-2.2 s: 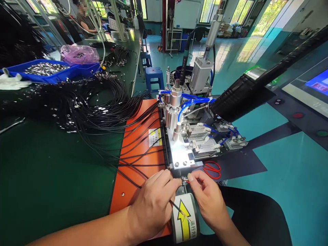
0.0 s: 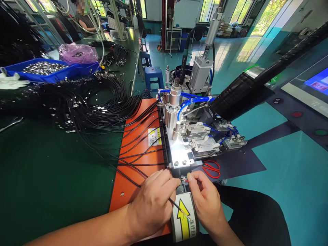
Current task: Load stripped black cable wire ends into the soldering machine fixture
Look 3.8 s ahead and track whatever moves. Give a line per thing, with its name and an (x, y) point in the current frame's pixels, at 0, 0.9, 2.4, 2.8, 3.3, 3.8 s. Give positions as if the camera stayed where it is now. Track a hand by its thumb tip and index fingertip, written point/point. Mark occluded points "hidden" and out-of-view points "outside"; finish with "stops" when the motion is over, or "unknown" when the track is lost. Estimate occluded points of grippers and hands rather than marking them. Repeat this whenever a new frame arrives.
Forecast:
right hand: (188, 176)/(188, 184) (189, 176)/(187, 184) (189, 176)/(188, 184) (189, 175)/(188, 184) (189, 176)/(188, 183) (192, 181)/(190, 185)

